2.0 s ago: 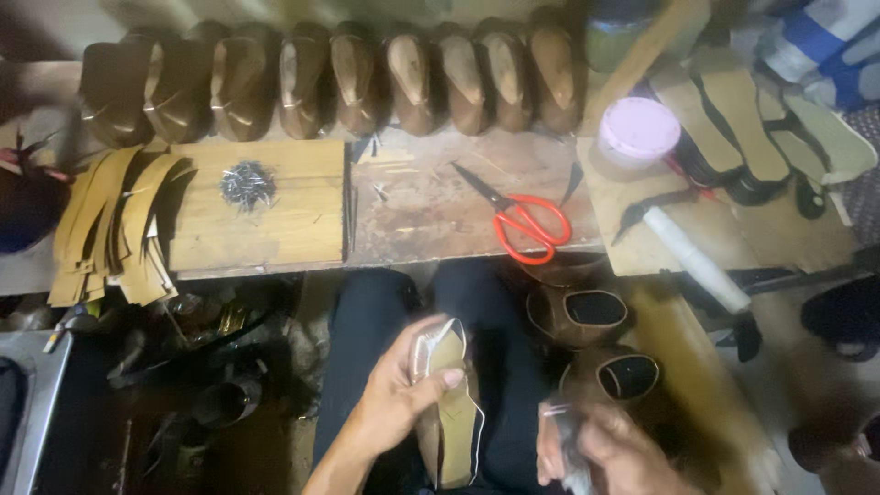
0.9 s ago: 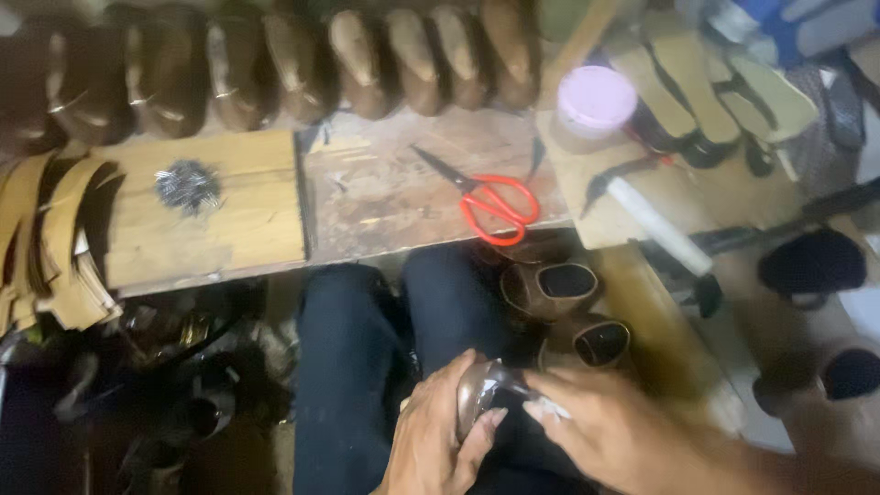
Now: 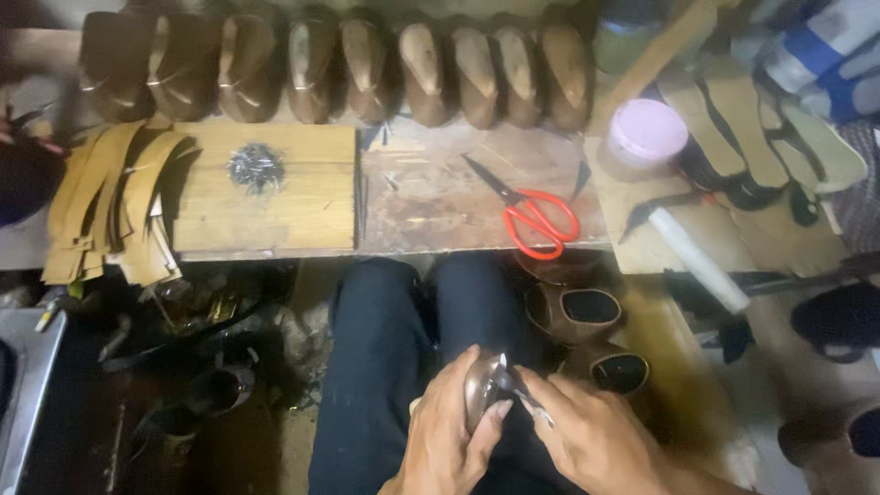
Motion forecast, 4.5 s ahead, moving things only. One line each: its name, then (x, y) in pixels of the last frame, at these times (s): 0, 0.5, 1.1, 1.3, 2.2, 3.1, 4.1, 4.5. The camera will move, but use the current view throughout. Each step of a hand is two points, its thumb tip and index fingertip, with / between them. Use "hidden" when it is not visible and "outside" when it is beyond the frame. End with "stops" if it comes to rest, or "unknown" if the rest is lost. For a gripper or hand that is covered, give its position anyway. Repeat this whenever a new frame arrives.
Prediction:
brown leather shoe on a last: (480, 392) (430, 315) (423, 354) (439, 373) (430, 360) (422, 359) (436, 375) (419, 360)
white-handled pincers: (523, 395) (477, 319) (472, 375) (492, 392) (465, 378) (458, 365) (483, 377) (456, 371)
left hand: (502, 410)/(471, 351) (409, 317)/(414, 263) (413, 343)/(424, 308) (445, 372)/(437, 316) (419, 351)/(432, 311) (411, 357)/(421, 305) (438, 394)/(431, 324) (406, 356)/(418, 305)
right hand: (535, 418)/(514, 363) (504, 340)/(468, 280) (461, 396)/(451, 362) (509, 411)/(498, 397) (469, 390)/(456, 338) (471, 380)/(449, 326) (524, 402)/(464, 345) (466, 380)/(443, 326)

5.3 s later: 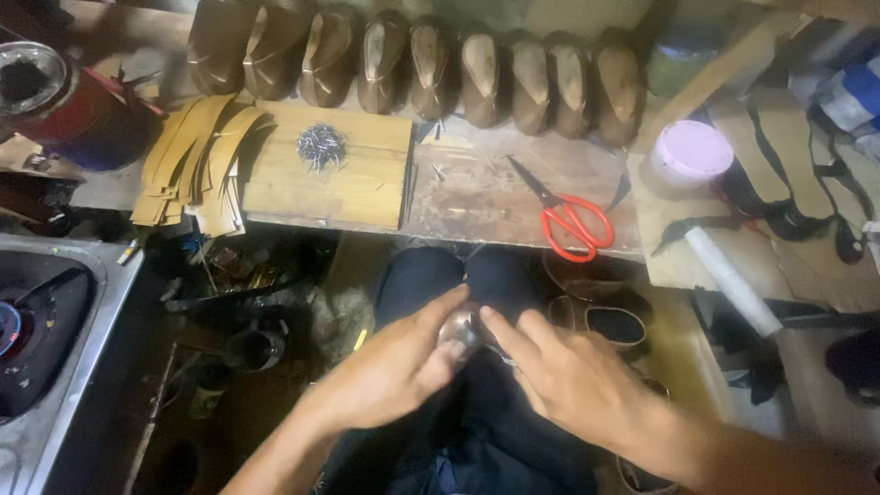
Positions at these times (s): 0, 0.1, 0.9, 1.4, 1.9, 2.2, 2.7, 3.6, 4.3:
brown leather shoe on a last: (458, 334) (458, 334) (463, 344) (460, 337) (464, 338) (470, 345) (466, 353) (457, 357) (460, 363)
white-handled pincers: (499, 352) (490, 349) (501, 363) (494, 373) (473, 374) (483, 392) (484, 415) (462, 431) (473, 465)
left hand: (456, 349)/(462, 288) (447, 335)/(459, 286) (458, 360)/(466, 296) (448, 347)/(451, 301) (443, 343)/(447, 305) (447, 363)/(451, 317) (450, 387)/(451, 340) (436, 398)/(441, 351) (430, 417)/(440, 366)
right hand: (521, 374)/(488, 313) (500, 364)/(481, 305) (514, 385)/(492, 323) (510, 401)/(486, 330) (475, 390)/(472, 331) (495, 417)/(483, 352) (491, 445)/(480, 377) (464, 451)/(459, 399) (490, 487)/(459, 484)

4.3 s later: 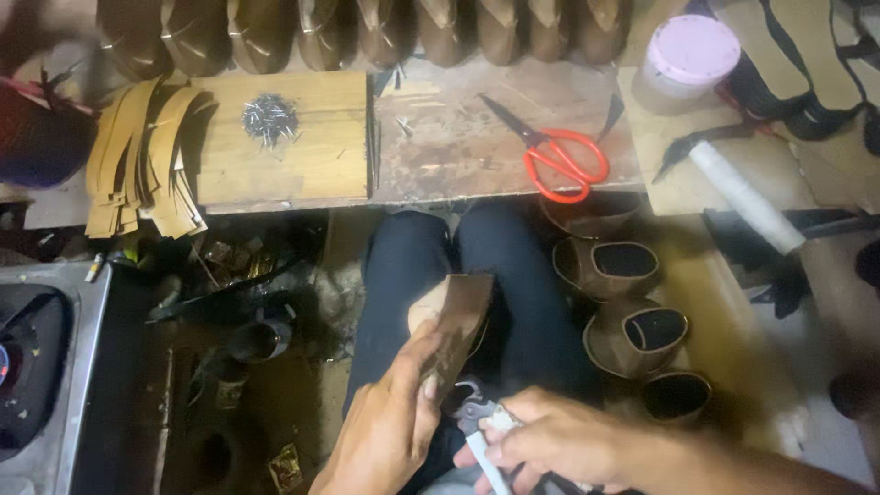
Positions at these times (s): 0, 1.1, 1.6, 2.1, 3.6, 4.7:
brown leather shoe on a last: (452, 327) (458, 319) (459, 319) (460, 314) (438, 305) (420, 353)
white-handled pincers: (481, 429) (469, 393) (483, 405) (484, 399) (449, 371) (500, 317)
left hand: (428, 388)/(431, 334) (436, 366)/(435, 317) (432, 383)/(436, 331) (435, 386)/(442, 336) (386, 319)/(399, 294) (374, 349)/(393, 333)
right hand: (500, 450)/(470, 449) (485, 408)/(467, 359) (493, 418)/(490, 418) (493, 411)/(487, 405) (448, 373)/(455, 368) (498, 321)/(480, 293)

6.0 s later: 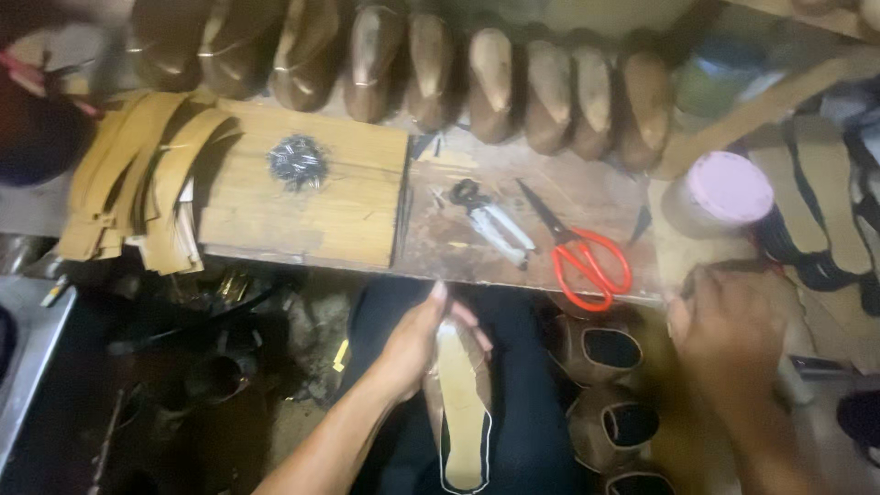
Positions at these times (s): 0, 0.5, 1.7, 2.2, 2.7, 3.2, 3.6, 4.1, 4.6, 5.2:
brown leather shoe on a last: (461, 406) (476, 408) (477, 401) (480, 408) stops
white-handled hammer: (743, 330) (740, 313) (543, 351) (592, 366) (690, 411) (550, 391) (557, 383) (648, 392) (675, 404) (633, 389)
left hand: (438, 287)/(470, 322) (482, 296)/(501, 319) (466, 279)/(501, 314) (471, 283)/(500, 320) (472, 289)/(499, 322) stops
right hand: (668, 293)/(693, 267) (734, 323)/(749, 304) (544, 364)/(546, 349) (574, 387)/(571, 354) (619, 400)/(618, 356) (546, 411)/(552, 383) (555, 409)/(559, 384) (599, 412)/(591, 367) (575, 386)/(578, 342) (597, 410)/(591, 375)

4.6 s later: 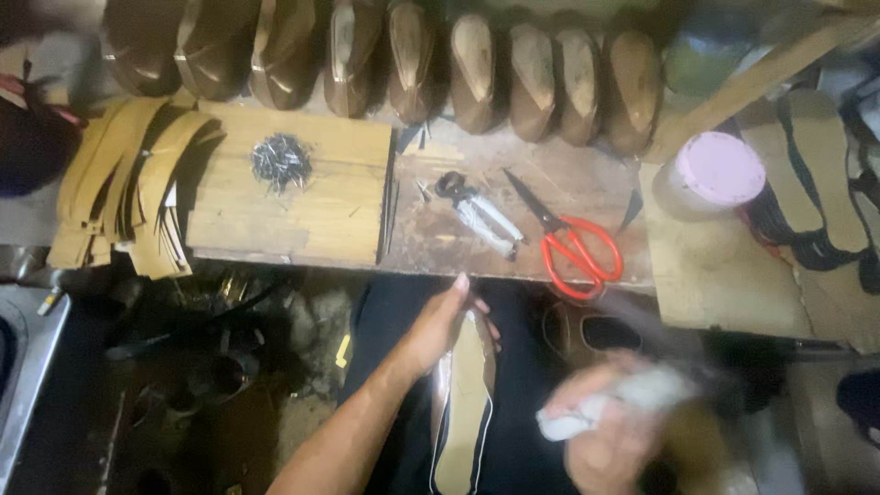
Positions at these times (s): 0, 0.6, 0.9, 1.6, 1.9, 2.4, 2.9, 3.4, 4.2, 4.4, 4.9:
brown leather shoe on a last: (463, 403) (463, 404) (464, 408) (464, 408) (465, 406) (463, 406) (464, 411) outside outside outside (425, 482)
white-handled hammer: (646, 391) (614, 375) (590, 373) (596, 393) (555, 411) (618, 475) (549, 439) outside outside outside outside
left hand: (459, 280)/(484, 313) (459, 282)/(484, 312) (463, 285)/(485, 315) (464, 286)/(484, 315) (467, 285)/(487, 316) (464, 284)/(486, 315) (467, 294)/(482, 314) outside/(524, 473) outside outside/(497, 489) (441, 489)/(435, 437)
right hand: (552, 375)/(556, 331) (577, 398)/(573, 364) (570, 396)/(568, 359) (575, 426)/(576, 379) (549, 425)/(555, 383) (551, 457)/(536, 425) (538, 450)/(555, 417) outside/(637, 474) outside outside/(614, 455) (583, 485)/(591, 429)

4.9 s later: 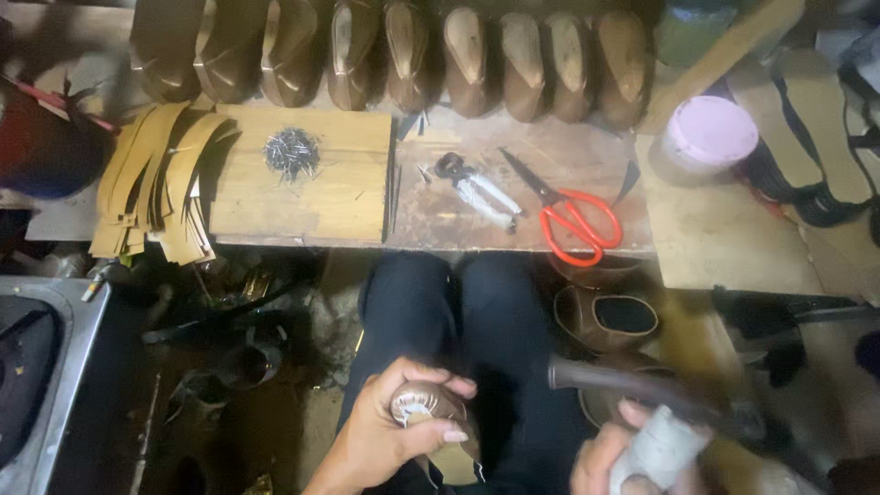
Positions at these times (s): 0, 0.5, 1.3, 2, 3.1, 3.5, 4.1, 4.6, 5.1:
brown leather shoe on a last: (436, 426) (419, 418) (412, 396) (469, 389) (466, 399) (467, 393) stops
white-handled hammer: (663, 440) (727, 297) (769, 282) (769, 282) (738, 261) (565, 354) (526, 349) (591, 334) (532, 336)
left hand: (451, 432)/(444, 385) (425, 408)/(418, 367) (357, 326)/(386, 306) (416, 287)/(464, 287) (456, 296)/(478, 309) (456, 289)/(486, 306) (453, 281)/(497, 304) stops
right hand: (594, 430)/(600, 377) (706, 332)/(728, 292) (514, 438)/(509, 397) (527, 437)/(527, 408) (731, 298)/(756, 265) (572, 394)/(594, 351) (539, 396)/(540, 358) (573, 379)/(581, 325) (565, 389)/(569, 336)

